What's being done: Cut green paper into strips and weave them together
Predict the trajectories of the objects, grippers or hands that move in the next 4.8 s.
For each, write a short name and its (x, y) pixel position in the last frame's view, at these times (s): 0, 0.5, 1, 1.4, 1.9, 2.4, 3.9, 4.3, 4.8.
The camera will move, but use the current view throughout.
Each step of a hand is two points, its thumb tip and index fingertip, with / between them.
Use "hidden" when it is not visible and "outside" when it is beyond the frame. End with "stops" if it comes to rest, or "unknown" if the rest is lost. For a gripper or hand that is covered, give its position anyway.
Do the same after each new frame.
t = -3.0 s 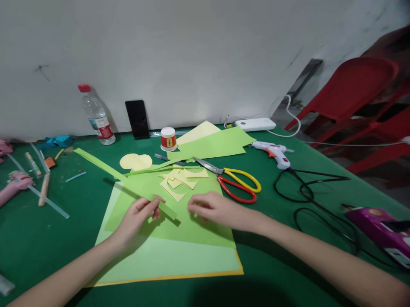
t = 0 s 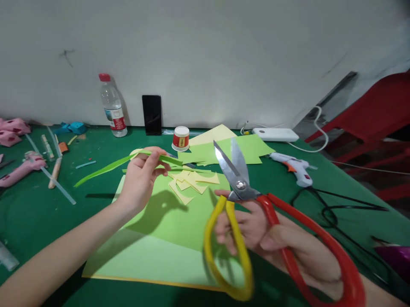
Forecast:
long green paper strip: (128, 159) (144, 154) (163, 163) (167, 169) (171, 173) (173, 175) (174, 169) (157, 154) (160, 159)
scissors with red and yellow handles: (243, 192) (224, 214) (220, 212) (218, 215) (219, 222) (221, 227) (222, 228) (223, 228) (224, 231)
left hand: (159, 149)/(166, 156) (164, 155)/(168, 160) (183, 170)/(186, 174) (193, 186)/(190, 184) (198, 194)/(196, 190) (198, 202)/(198, 196) (191, 181)/(190, 174) (191, 182)/(175, 143) (195, 200)/(181, 156)
right hand: (251, 238)/(214, 191) (250, 261)/(198, 233) (232, 244)/(195, 226) (219, 233)/(196, 224) (221, 239)/(196, 232) (214, 244)/(189, 236) (232, 266)/(201, 229) (228, 265)/(197, 237) unknown

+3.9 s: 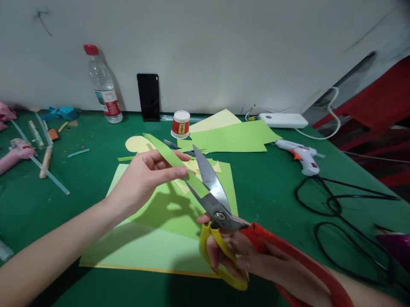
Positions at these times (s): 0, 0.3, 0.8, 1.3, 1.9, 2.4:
long green paper strip: (170, 156) (151, 139) (154, 145) (163, 157) (171, 160) (178, 163)
scissors with red and yellow handles: (224, 221) (225, 222) (226, 225) (227, 229) (224, 225) hidden
left hand: (190, 171)/(189, 162) (190, 171)/(172, 126) (195, 192)/(179, 142) (195, 196)/(196, 149) (194, 192)/(194, 157) (183, 165)/(182, 167)
right hand: (234, 262)/(200, 222) (231, 263)/(195, 230) unknown

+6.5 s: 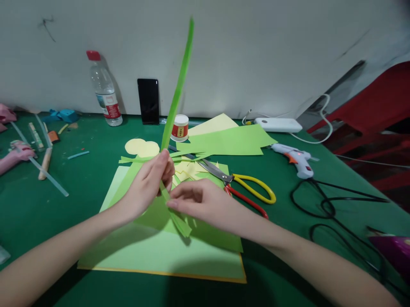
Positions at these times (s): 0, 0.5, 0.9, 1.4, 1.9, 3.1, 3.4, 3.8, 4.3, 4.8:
long green paper strip: (168, 132) (171, 139) (173, 144) (179, 150) (187, 159) (198, 165) (198, 182) (201, 174) (190, 174) (196, 179)
left hand: (174, 152)/(168, 177) (172, 175)/(186, 160) (186, 168)/(184, 178) (180, 176)/(192, 185) (184, 188)/(195, 194) (194, 194)/(200, 216) (192, 192)/(187, 208) (190, 196)/(192, 209) (190, 192)/(202, 208) (192, 191)/(201, 208)
right hand: (164, 208)/(169, 212) (187, 182)/(189, 190) (187, 184)/(190, 198) (190, 179)/(185, 204) (192, 191)/(194, 199) (198, 186)/(207, 207) (196, 197)/(212, 213) (200, 188)/(216, 205) (197, 192)/(206, 209) (197, 187)/(211, 203)

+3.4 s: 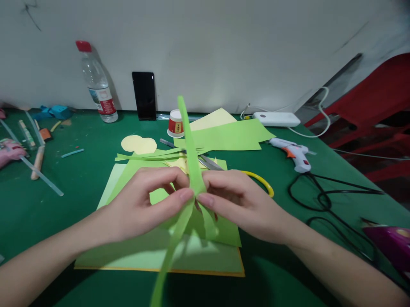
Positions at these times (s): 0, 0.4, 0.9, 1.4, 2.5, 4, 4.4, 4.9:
long green paper strip: (195, 179) (199, 171) (187, 171) (193, 176) (194, 184) (199, 196) (194, 196) (196, 196)
left hand: (189, 190)/(185, 207) (188, 194)/(189, 208) (187, 190)/(200, 206) (190, 189)/(199, 207) (190, 189)/(181, 209) (194, 200)/(181, 219) (189, 198)/(180, 219) (191, 193)/(173, 213)
right hand: (194, 195)/(211, 212) (198, 186)/(215, 203) (195, 190)/(204, 207) (194, 185)/(209, 201) (195, 188)/(208, 202) (196, 202)/(215, 214) (193, 202)/(206, 214) (194, 194)/(204, 210)

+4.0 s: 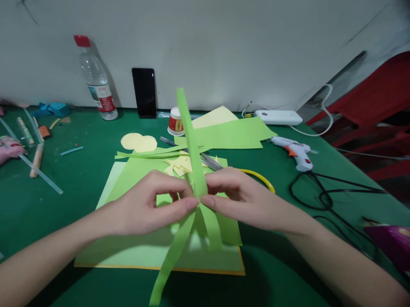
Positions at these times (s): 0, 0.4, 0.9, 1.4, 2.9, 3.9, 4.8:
long green paper strip: (200, 194) (195, 195) (196, 195) (202, 205) (195, 210) (198, 210) (201, 210)
left hand: (195, 198)/(182, 218) (190, 197)/(180, 218) (192, 192)/(174, 212) (194, 196)/(188, 215) (193, 193)/(183, 212) (193, 195)/(185, 216) (194, 195)/(182, 218)
right hand: (197, 200)/(216, 213) (194, 201)/(207, 213) (195, 193)/(205, 209) (198, 199)/(222, 209) (192, 202)/(193, 214) (193, 203)/(207, 210) (195, 191)/(202, 208)

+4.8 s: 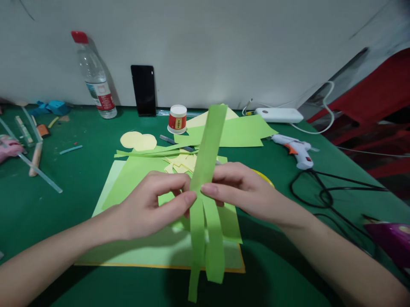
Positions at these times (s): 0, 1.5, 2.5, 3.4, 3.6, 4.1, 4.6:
long green paper strip: (202, 209) (204, 221) (190, 242) (202, 174) (204, 181) (222, 160) (201, 176)
left hand: (194, 193)/(183, 216) (194, 198)/(184, 223) (192, 190)/(184, 209) (188, 176)/(204, 175) (191, 183)/(201, 187) (184, 174)/(188, 176) (188, 182)/(191, 185)
right hand: (195, 190)/(202, 206) (195, 197)/(211, 214) (193, 186)/(209, 200) (202, 182)/(209, 185) (204, 186)/(207, 184) (254, 145)/(256, 143) (218, 172)/(212, 181)

